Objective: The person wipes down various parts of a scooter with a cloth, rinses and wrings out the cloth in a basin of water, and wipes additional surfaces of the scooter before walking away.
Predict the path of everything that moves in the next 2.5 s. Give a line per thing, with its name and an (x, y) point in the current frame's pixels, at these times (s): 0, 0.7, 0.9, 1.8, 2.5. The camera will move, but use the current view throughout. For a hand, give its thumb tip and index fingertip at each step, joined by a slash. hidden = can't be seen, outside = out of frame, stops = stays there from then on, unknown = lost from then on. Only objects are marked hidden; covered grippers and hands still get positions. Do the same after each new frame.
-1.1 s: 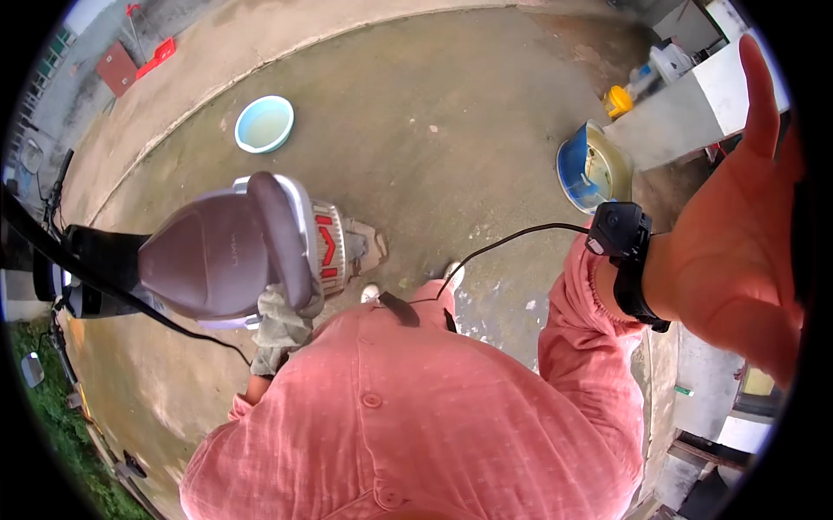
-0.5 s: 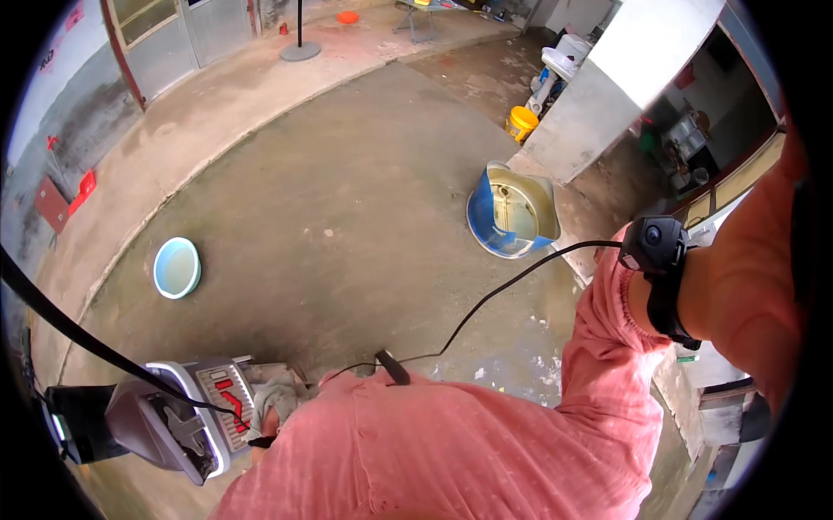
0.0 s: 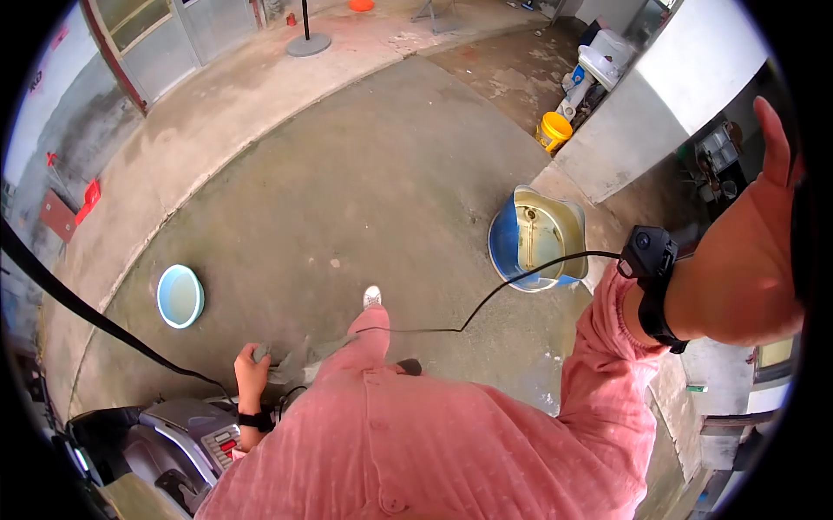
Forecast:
grey-green cloth: (289, 360) (440, 82) (442, 66) (453, 15) outside
left hand: (267, 358)/(261, 349) (425, 69)/(430, 61) (417, 47)/(421, 40) outside outside

